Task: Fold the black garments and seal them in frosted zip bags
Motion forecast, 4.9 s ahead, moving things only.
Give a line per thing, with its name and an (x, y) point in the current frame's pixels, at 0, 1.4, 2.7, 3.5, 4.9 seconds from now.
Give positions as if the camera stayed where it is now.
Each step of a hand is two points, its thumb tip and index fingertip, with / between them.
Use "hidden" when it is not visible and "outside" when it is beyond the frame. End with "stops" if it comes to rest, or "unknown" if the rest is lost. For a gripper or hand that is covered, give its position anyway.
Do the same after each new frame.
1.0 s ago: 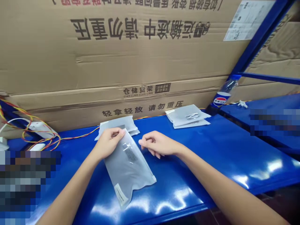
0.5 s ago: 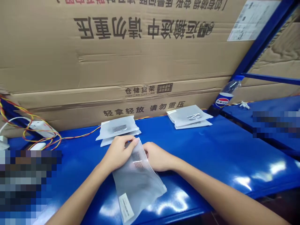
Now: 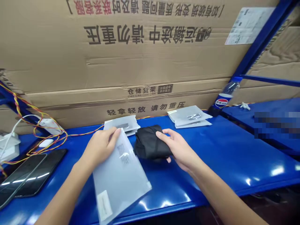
frosted zip bag: (119, 175) (94, 178) stops
black garment: (152, 143) (170, 163) (171, 184) (168, 178) (173, 174)
left hand: (121, 130)/(118, 140) (149, 172)/(147, 155) (156, 168)/(157, 166) (152, 140)/(149, 142) (138, 192)/(137, 185)
right hand: (154, 133)/(158, 135) (197, 158)/(192, 151) (205, 164)/(197, 162) (178, 135)/(177, 134) (231, 175)/(221, 173)

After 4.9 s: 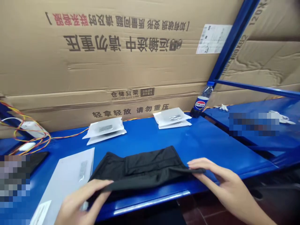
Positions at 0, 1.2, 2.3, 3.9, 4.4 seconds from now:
frosted zip bag: (67, 184) (67, 184) (67, 184) (118, 180) (133, 202)
black garment: (143, 172) (132, 167) (127, 168) hidden hidden
left hand: (106, 190)/(109, 184) (117, 202)/(131, 198) (91, 177)/(90, 170) (117, 214)/(148, 183) outside
right hand: (193, 170)/(188, 169) (148, 154)/(148, 150) (123, 174)/(126, 161) (127, 180)/(118, 179) outside

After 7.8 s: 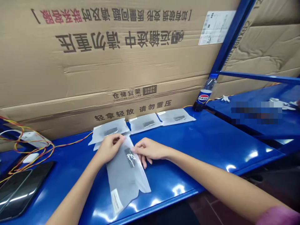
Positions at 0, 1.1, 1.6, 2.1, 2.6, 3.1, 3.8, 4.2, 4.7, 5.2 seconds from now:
frosted zip bag: (127, 172) (131, 179) (135, 174) (112, 174) (85, 174) stops
black garment: hidden hidden (138, 141) (159, 160) (165, 157) (182, 155) (159, 154) (164, 163) (162, 173) (168, 178)
left hand: (127, 137)/(124, 145) (131, 141)/(129, 149) (124, 138)/(120, 146) (103, 144)/(101, 149) (140, 173)/(142, 172) (168, 169)/(171, 165) (132, 158)/(130, 153) (135, 195)/(140, 195) (150, 202)/(153, 200) (149, 167)/(151, 168)
right hand: (127, 152)/(138, 159) (130, 162)/(135, 156) (134, 149)/(133, 149) (165, 156)/(175, 150) (166, 156)/(164, 155) (195, 153)/(198, 145) (187, 143)/(189, 139) (210, 159)/(211, 159) (202, 181)/(203, 186) (194, 155)/(186, 154)

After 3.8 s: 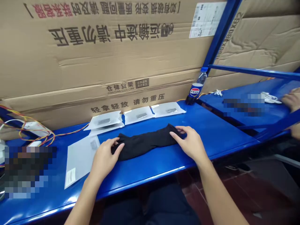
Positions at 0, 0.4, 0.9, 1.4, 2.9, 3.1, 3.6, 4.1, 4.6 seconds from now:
black garment: (146, 142) (147, 147) (146, 155) (152, 160) (148, 161) (145, 159) (141, 148) (143, 146) (134, 155)
left hand: (122, 144)/(121, 141) (120, 170)/(124, 170) (134, 177)/(136, 175) (136, 152)/(138, 152) (135, 161)/(133, 161) (133, 189)/(132, 176) (117, 144)/(116, 143) (123, 142)/(124, 142) (122, 146)/(125, 148)
right hand: (172, 132)/(175, 130) (187, 144)/(189, 145) (178, 161)/(179, 165) (176, 142)/(170, 141) (175, 149)/(171, 148) (185, 173)/(176, 161) (171, 134)/(170, 132) (166, 128)/(171, 129) (146, 137)/(150, 136)

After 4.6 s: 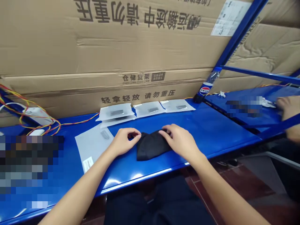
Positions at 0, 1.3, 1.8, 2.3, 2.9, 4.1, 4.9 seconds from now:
frosted zip bag: (93, 145) (91, 146) (94, 148) (129, 140) (145, 141) (139, 136) (156, 138)
black garment: (153, 145) (149, 147) (172, 176) (200, 155) (179, 182) hidden hidden
left hand: (141, 135)/(142, 138) (129, 129)/(129, 131) (112, 143)/(112, 148) (116, 157)/(130, 152) (144, 163)/(155, 150) (134, 152)/(151, 134) (139, 159)/(148, 154)
right hand: (165, 128)/(167, 128) (143, 173)/(143, 140) (177, 172)/(164, 159) (201, 147)/(191, 139) (182, 163)/(175, 153) (140, 142)/(133, 139) unknown

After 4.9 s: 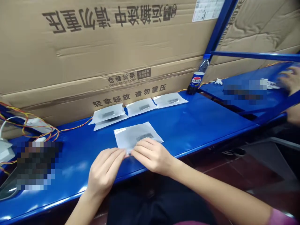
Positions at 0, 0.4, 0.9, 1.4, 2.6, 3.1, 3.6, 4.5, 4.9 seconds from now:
frosted zip bag: (138, 137) (131, 140) (133, 141) (130, 145) (137, 104) stops
frosted zip bag: (169, 100) (169, 100) (169, 100) (169, 100) (168, 100) hidden hidden (125, 142) (117, 137)
left hand: (123, 159)/(129, 153) (122, 161)/(130, 157) (124, 163)/(128, 160) (113, 168)/(120, 170) (127, 149)/(128, 147) (127, 148)/(129, 148) (125, 128)/(121, 121) (124, 116)/(122, 123) (115, 113)/(114, 120)

